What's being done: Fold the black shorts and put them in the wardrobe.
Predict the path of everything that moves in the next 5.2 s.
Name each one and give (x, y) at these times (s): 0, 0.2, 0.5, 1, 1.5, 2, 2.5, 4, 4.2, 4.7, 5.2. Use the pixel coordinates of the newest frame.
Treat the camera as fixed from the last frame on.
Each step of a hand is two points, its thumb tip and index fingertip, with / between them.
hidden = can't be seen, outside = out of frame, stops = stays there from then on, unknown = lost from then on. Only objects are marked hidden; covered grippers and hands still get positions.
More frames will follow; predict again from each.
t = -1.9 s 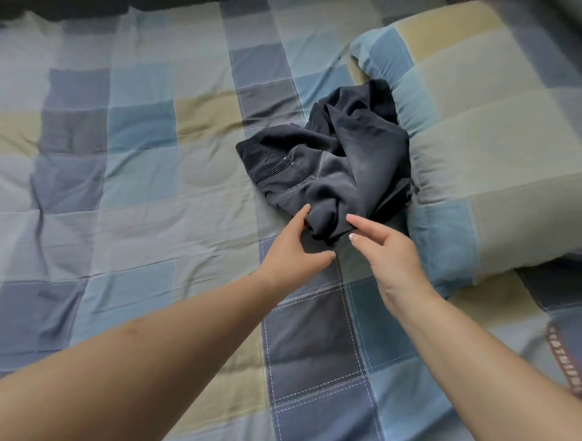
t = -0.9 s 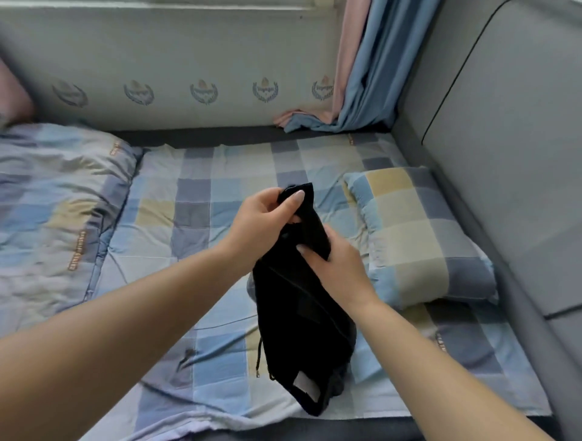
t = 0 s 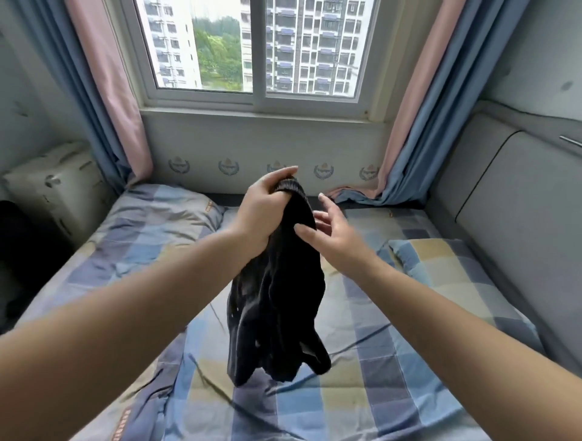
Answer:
black cargo shorts: (276, 291) (265, 270) (267, 235) (256, 264) (291, 302) (285, 298) (284, 335) (297, 374) (297, 384) (297, 384) (290, 396)
left hand: (285, 194)/(300, 168) (275, 162)/(285, 145) (249, 105)/(248, 101) (188, 159)/(183, 162) (162, 235)/(180, 248) (197, 230)/(206, 211) (174, 308)/(175, 311) (262, 301)/(252, 290) (256, 319)/(247, 309) (218, 392)/(209, 381) (218, 428)/(225, 407)
right hand: (294, 222)/(315, 194) (287, 253)/(291, 229) (307, 282)/(309, 289) (398, 241)/(385, 227) (412, 240)/(398, 237) (419, 243)/(403, 228) (408, 316)/(401, 309) (334, 297)/(342, 290) (315, 304)/(317, 296) (239, 344)/(236, 336) (218, 363)/(228, 352)

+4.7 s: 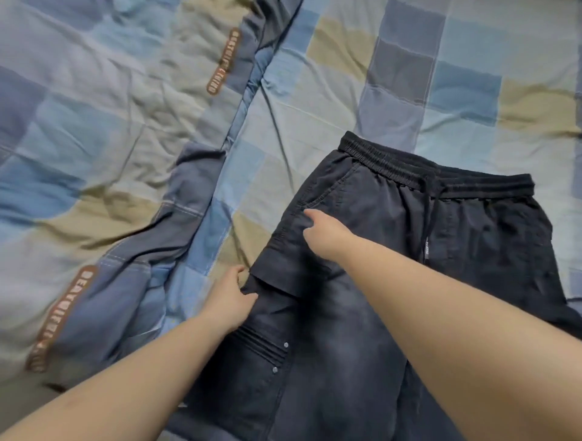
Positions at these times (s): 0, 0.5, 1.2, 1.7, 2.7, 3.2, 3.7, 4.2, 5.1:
black cargo shorts: (382, 314) (365, 317) (427, 321) (438, 320) (453, 327) (459, 349) (465, 353) (464, 364) (512, 283)
left hand: (255, 295)/(242, 266) (242, 358)/(261, 324) (477, 436)/(501, 392) outside outside outside outside outside (454, 209)/(456, 211)
right hand: (311, 226)/(307, 205) (264, 241)/(285, 226) (449, 250)/(450, 221) (576, 316)/(579, 294) outside outside outside outside outside

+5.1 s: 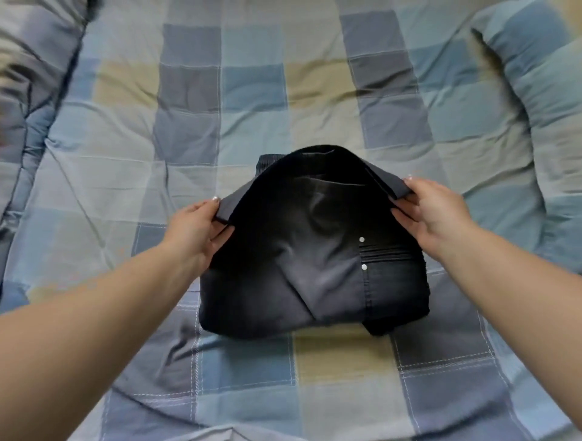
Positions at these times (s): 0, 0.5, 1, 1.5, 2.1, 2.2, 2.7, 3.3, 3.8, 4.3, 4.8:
black cargo shorts: (314, 246) (305, 232) (305, 225) (310, 231) (323, 276) (324, 298) outside hidden hidden hidden hidden
left hand: (219, 199)/(222, 200) (225, 234)/(205, 230) (213, 263)/(217, 277) (249, 241)/(230, 245) (273, 267)/(266, 257) (271, 283)/(262, 268) outside unknown
right hand: (402, 178)/(402, 178) (380, 219)/(390, 213) (406, 239)/(405, 246) (389, 227)/(387, 240) (393, 273)/(390, 271) (405, 298)/(401, 295) outside unknown

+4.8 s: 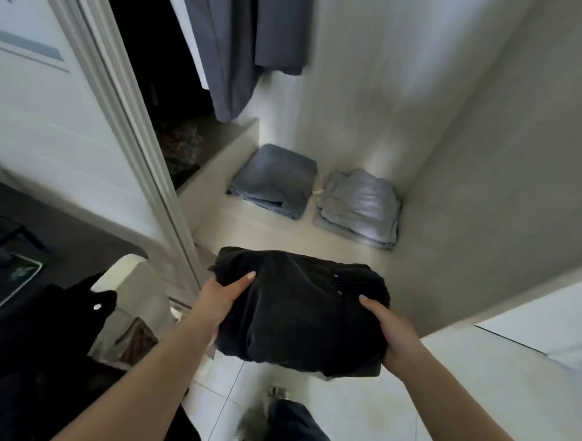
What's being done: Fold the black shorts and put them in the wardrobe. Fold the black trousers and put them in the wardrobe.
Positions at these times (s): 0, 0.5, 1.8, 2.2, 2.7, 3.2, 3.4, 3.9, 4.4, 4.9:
black cargo shorts: (300, 311) (314, 224) (353, 209) (353, 209) (353, 209) (353, 209) (353, 209) hidden hidden hidden
black trousers: (50, 364) (50, 364) (50, 364) (50, 364) (50, 364) (50, 364) (50, 364) (50, 364) (68, 411) outside
left hand: (256, 270)/(249, 269) (291, 189)/(281, 191) (354, 209)/(359, 187) (358, 208)/(361, 188) (323, 184)/(323, 184) (225, 154)/(228, 150) (161, 148)/(159, 145) outside outside unknown
right hand: (356, 297)/(352, 301) (360, 214)/(354, 220) (363, 207)/(375, 196) (364, 206)/(375, 193) (359, 190)/(354, 182) (237, 145)/(228, 134) (168, 150)/(154, 138) (42, 315)/(18, 294) (27, 311)/(12, 303) outside

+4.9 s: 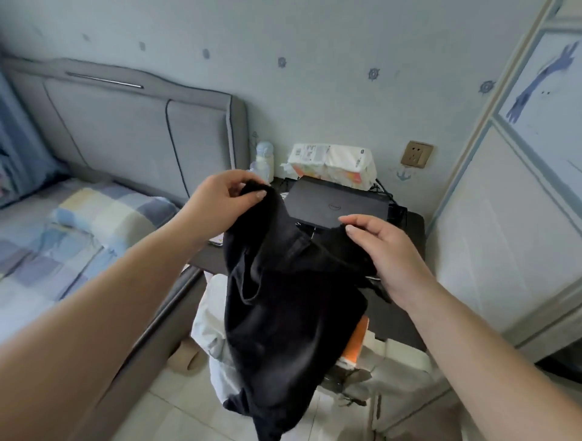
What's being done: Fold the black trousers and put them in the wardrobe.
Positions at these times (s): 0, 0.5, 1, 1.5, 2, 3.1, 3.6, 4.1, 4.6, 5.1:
black trousers: (286, 309) (262, 309) (13, 347) outside outside hidden hidden hidden hidden outside
left hand: (265, 195)/(273, 189) (261, 272)/(205, 143) outside unknown
right hand: (347, 228)/(335, 221) (233, 196)/(200, 153) outside unknown

